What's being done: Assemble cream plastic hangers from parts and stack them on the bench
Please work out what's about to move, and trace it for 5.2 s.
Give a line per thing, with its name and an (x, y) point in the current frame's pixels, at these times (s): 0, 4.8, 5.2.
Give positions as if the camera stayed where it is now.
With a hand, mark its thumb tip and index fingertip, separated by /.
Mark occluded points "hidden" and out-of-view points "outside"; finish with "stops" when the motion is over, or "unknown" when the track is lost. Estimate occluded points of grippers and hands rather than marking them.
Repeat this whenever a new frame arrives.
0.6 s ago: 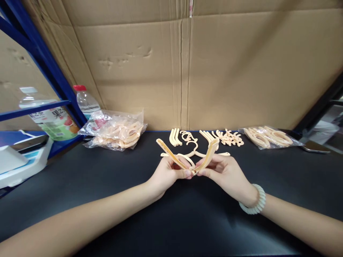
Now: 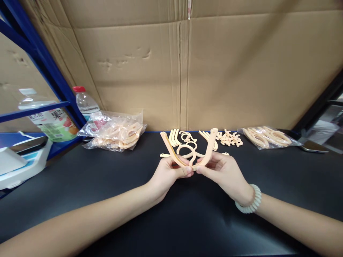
cream plastic hanger: (193, 167) (194, 157) (194, 157)
left hand: (196, 169)/(191, 168) (175, 207)/(187, 195) (166, 144)/(174, 145)
right hand: (195, 169)/(197, 165) (218, 151)/(213, 152) (202, 138)/(202, 140)

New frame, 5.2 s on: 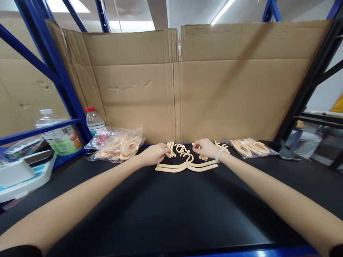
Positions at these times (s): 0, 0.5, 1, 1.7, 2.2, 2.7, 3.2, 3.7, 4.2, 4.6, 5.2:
cream hanger arm: (168, 149) (168, 150) (169, 150) (176, 156) (171, 156) (171, 159) (166, 161) (165, 165) (165, 165) (165, 164) (168, 160)
cream hanger hook: (180, 148) (180, 148) (184, 134) (196, 155) (193, 158) (191, 160) (190, 158) (189, 159) (190, 158) (190, 159) (178, 158)
left hand: (163, 155)/(170, 156) (168, 155)/(171, 156) (170, 155)/(171, 157) (180, 174)/(183, 176) (180, 172)/(181, 175) (181, 176)/(172, 165) (181, 175)/(176, 172) (184, 178)/(176, 178) (186, 178)/(176, 178) (184, 174)/(178, 167) (185, 171)/(180, 172)
right hand: (194, 149)/(194, 152) (185, 151)/(187, 150) (188, 139)/(190, 141) (192, 161)/(194, 161) (185, 175)/(187, 176) (184, 176)/(184, 179) (186, 174)/(187, 177) (186, 173)/(188, 177) (184, 173)/(188, 176) (185, 172)/(186, 175) (200, 155)/(198, 157)

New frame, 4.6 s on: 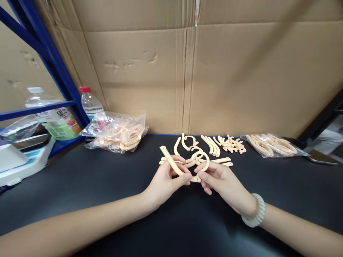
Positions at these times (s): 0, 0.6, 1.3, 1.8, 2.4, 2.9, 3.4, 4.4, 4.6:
cream hanger arm: (174, 166) (177, 159) (177, 161) (177, 160) (179, 159) (177, 157) (177, 157) (178, 162) (178, 162)
cream hanger hook: (205, 158) (189, 155) (190, 156) (188, 155) (192, 156) (195, 155) (196, 154) (189, 164) (190, 165)
cream hanger arm: (208, 143) (208, 143) (208, 143) (204, 144) (211, 143) (217, 132) (209, 146) (209, 163) (208, 165)
left hand: (195, 175)/(187, 164) (197, 172)/(189, 171) (197, 174)/(190, 173) (194, 171)/(187, 166) (194, 169)/(187, 172) (194, 172)/(188, 172) (194, 172)/(188, 171) (196, 180)/(190, 178) (197, 182)/(191, 180)
right hand: (196, 172)/(197, 175) (211, 150)/(208, 152) (214, 151)/(207, 153) (212, 151)/(205, 156) (222, 142)/(221, 138) (224, 142)/(221, 138) (209, 157)/(209, 147) (197, 176)/(193, 169) (196, 179)/(189, 169)

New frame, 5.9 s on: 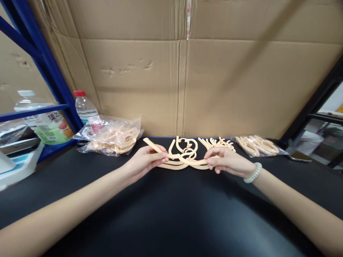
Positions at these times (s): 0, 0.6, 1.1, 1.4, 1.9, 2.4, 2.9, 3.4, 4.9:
cream hanger arm: (163, 153) (170, 166) (173, 171) (174, 170) (179, 167) (178, 164) (177, 165) (179, 165) (175, 168)
cream hanger arm: (203, 162) (208, 173) (210, 172) (209, 171) (204, 170) (200, 166) (200, 166) (200, 166) (202, 168)
left hand: (167, 155)/(165, 151) (168, 168)/(168, 162) (170, 171)/(167, 171) (170, 170)/(167, 171) (182, 186)/(184, 163) (180, 182)/(181, 161) (180, 182)/(181, 161) (179, 182)/(181, 160) (176, 182)/(185, 176)
right hand: (207, 162)/(205, 160) (224, 170)/(225, 168) (223, 171)/(225, 169) (222, 169)/(224, 169) (201, 175)/(195, 158) (203, 167)/(194, 161) (204, 168)/(193, 161) (203, 168)/(193, 161) (203, 171)/(195, 162)

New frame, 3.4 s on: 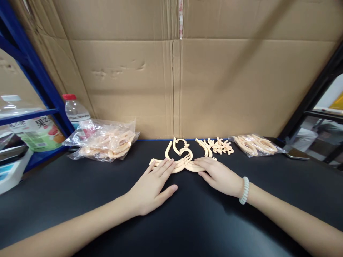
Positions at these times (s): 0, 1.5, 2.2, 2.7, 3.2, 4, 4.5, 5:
cream hanger arm: (167, 150) (167, 150) (167, 150) (167, 150) (167, 149) (161, 145) (165, 157) (170, 171)
cream hanger hook: (182, 141) (182, 141) (182, 141) (182, 141) (182, 141) (182, 131) (198, 148) (197, 170)
left hand: (176, 187)/(177, 164) (173, 188)/(182, 180) (173, 187)/(182, 180) (173, 187)/(182, 180) (170, 152)/(170, 147) (165, 144)/(163, 141) (171, 155)/(168, 156) (176, 171)/(169, 166)
right hand: (201, 171)/(191, 164) (201, 174)/(192, 165) (212, 169)/(213, 173) (215, 166)/(213, 171) (197, 142)/(195, 143) (185, 136)/(188, 138) (193, 165)/(197, 164) (190, 182)/(191, 181)

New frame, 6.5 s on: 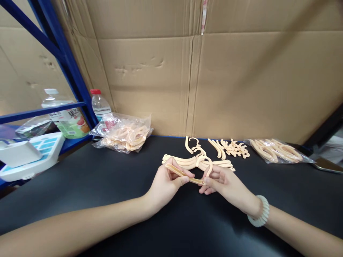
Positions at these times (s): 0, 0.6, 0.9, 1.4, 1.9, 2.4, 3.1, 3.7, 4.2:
cream hanger arm: (183, 175) (183, 174) (184, 174) (187, 175) (185, 168) (180, 165) (178, 164) stops
cream hanger arm: (217, 147) (217, 147) (217, 147) (217, 147) (217, 147) (217, 145) (221, 147) (209, 148) (212, 151)
left hand: (194, 177)/(185, 175) (194, 176)/(190, 174) (193, 171)/(184, 165) (194, 168)/(186, 164) (202, 181)/(194, 178) (199, 176)/(190, 173) (198, 176)/(190, 172) stops
right hand: (201, 178)/(206, 180) (201, 177)/(206, 179) (205, 173)/(205, 178) (202, 180)/(203, 181) (217, 159)/(217, 160) (221, 155)/(216, 156) (223, 146)/(221, 144) (225, 152)/(226, 150) (221, 159)/(220, 150)

